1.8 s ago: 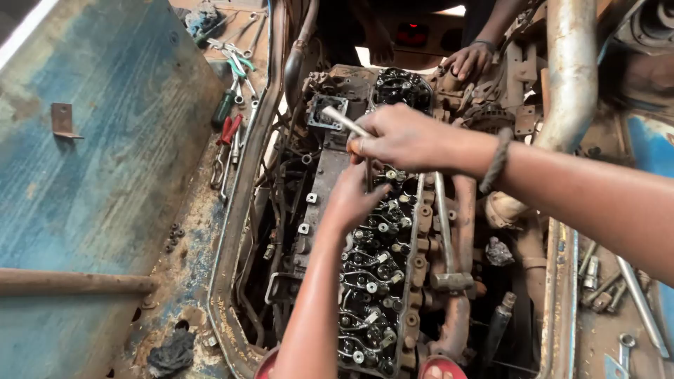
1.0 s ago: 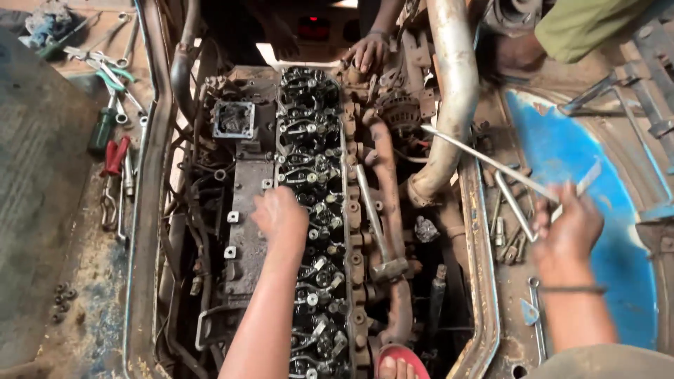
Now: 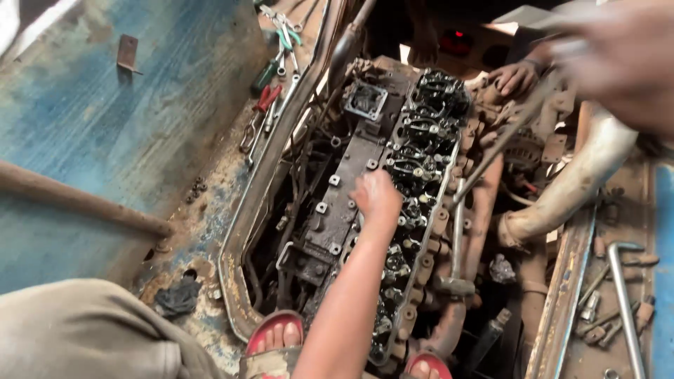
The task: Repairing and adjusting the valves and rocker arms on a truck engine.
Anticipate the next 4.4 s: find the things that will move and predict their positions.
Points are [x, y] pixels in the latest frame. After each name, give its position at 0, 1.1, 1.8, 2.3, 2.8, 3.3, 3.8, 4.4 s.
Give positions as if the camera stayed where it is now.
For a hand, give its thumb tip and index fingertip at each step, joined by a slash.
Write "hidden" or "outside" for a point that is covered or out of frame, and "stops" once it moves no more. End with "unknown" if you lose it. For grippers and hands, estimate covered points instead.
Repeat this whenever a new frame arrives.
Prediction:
metal T-handle socket wrench: hidden [427, 155] [413, 147] [424, 144] [431, 151] [419, 150] [407, 158] [408, 148]
left hand: [385, 191]/[380, 184] [398, 197]/[401, 184] [411, 179]/[418, 159] [425, 169]/[419, 163] [443, 176]/[448, 147] [423, 166]/[429, 154] [441, 168]/[439, 162] [425, 154]/[422, 155]

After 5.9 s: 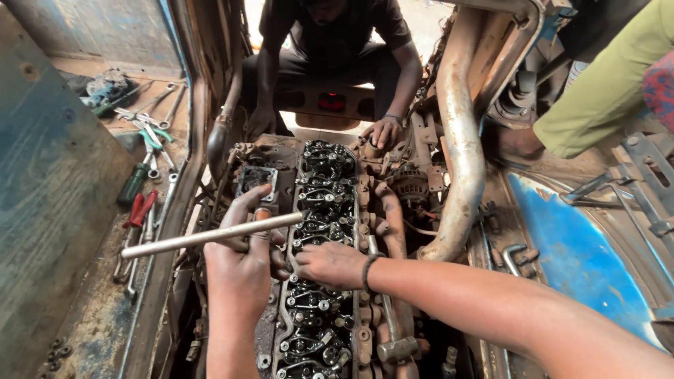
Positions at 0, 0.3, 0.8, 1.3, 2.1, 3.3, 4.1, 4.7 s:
metal T-handle socket wrench: [232, 240] [234, 236] [235, 240] [247, 241] [246, 240] [245, 243] [237, 249] [242, 261]
left hand: [267, 216]/[270, 188] [269, 215]/[271, 190] [270, 217]/[272, 190] [277, 222]/[275, 194] [271, 224]/[268, 199] [270, 228]/[266, 202] [270, 240]/[272, 209] [274, 248]/[272, 218]
right hand: [307, 277]/[305, 275] [308, 285]/[305, 278] [309, 283]/[311, 276] [318, 283]/[315, 273] [321, 275]/[314, 270] [321, 275]/[304, 270] [305, 287]/[302, 276] [308, 284]/[308, 279]

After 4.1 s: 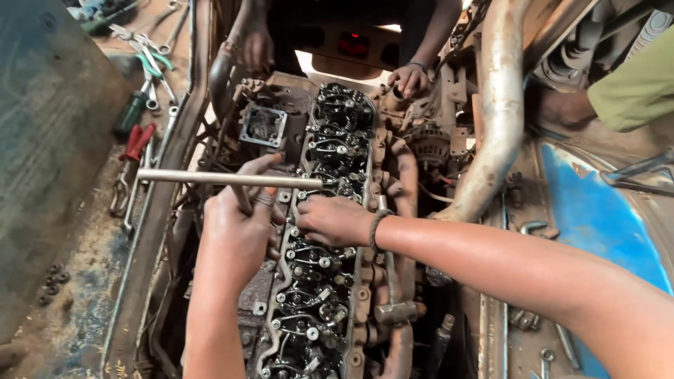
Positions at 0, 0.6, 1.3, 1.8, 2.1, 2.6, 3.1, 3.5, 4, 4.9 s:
metal T-handle socket wrench: [241, 197] [246, 210] [241, 215] [243, 214] [245, 210] [245, 216] [241, 213] [238, 213] [240, 210] [158, 298]
left hand: [277, 191]/[280, 158] [280, 200]/[279, 168] [274, 204]/[269, 170] [271, 208]/[268, 173] [272, 206]/[269, 173] [273, 206]/[269, 173] [267, 206]/[266, 172] [264, 208]/[263, 173] [266, 211]/[264, 178] [179, 296]/[172, 306]

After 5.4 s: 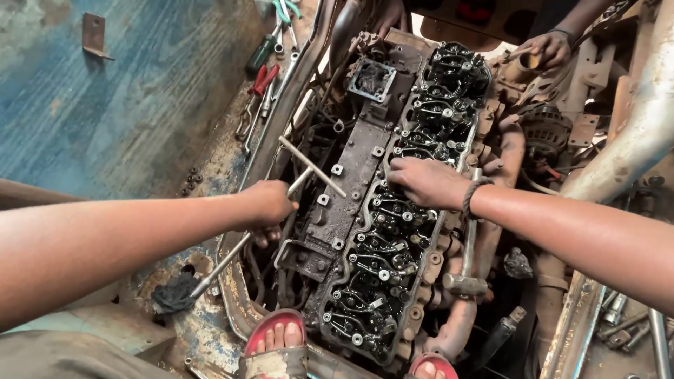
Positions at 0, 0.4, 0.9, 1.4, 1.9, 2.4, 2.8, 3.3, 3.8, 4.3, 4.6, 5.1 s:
left hand: [297, 202]/[285, 208] [293, 210]/[282, 216] [304, 212]/[289, 220] [303, 213]/[287, 219] [304, 208]/[286, 220] [307, 210]/[293, 217] [306, 212]/[289, 220] [305, 208]/[282, 229] [302, 208]/[287, 215] stops
right hand: [404, 191]/[391, 179] [400, 192]/[394, 181] [401, 190]/[390, 178] [401, 191]/[388, 176] [396, 204]/[393, 196] [402, 202]/[392, 200] [401, 199]/[387, 199] [401, 198]/[391, 195] [404, 197]/[399, 193] [377, 231]/[370, 228] [379, 230]/[367, 227] [378, 230]/[367, 223]

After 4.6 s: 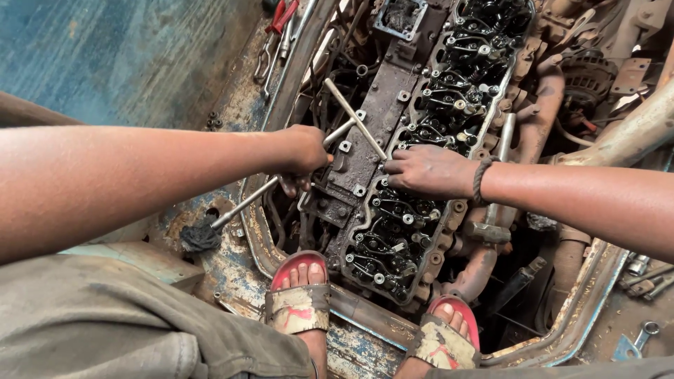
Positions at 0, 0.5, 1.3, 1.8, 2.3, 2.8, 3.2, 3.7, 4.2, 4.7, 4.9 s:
metal T-handle socket wrench: [303, 158] [304, 158] [339, 145] [364, 154] [368, 164] [374, 153] stops
left hand: [332, 155]/[313, 164] [332, 157]/[311, 165] [345, 139]/[345, 130] [371, 150]/[367, 128] [374, 154]/[375, 143] [410, 213]/[412, 197] [404, 205]/[405, 195] [414, 215]/[410, 211] [415, 212]/[408, 207] [406, 205]/[415, 211] [409, 207]/[418, 213]
right hand: [405, 182]/[393, 179] [404, 183]/[392, 175] [417, 198]/[408, 182] [416, 196]/[417, 189] [425, 194]/[419, 185] [416, 188]/[423, 174] [416, 190]/[415, 180] [420, 193]/[416, 183] [424, 193]/[418, 182] [426, 189]/[420, 179] [433, 190]/[420, 182]

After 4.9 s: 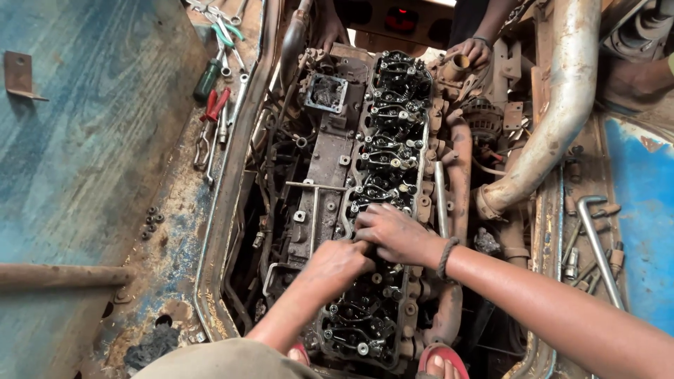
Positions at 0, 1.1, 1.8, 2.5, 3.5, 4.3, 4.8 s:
left hand: [358, 267]/[367, 270] [359, 272]/[363, 267] [357, 329]/[358, 328] [353, 338]/[355, 334] [351, 341]/[353, 331] [360, 337]/[350, 336] [351, 340]/[362, 336]
right hand: [375, 245]/[361, 240] [371, 252]/[362, 238] [363, 306]/[361, 295] [372, 308]/[362, 299] [364, 316]/[356, 310] stops

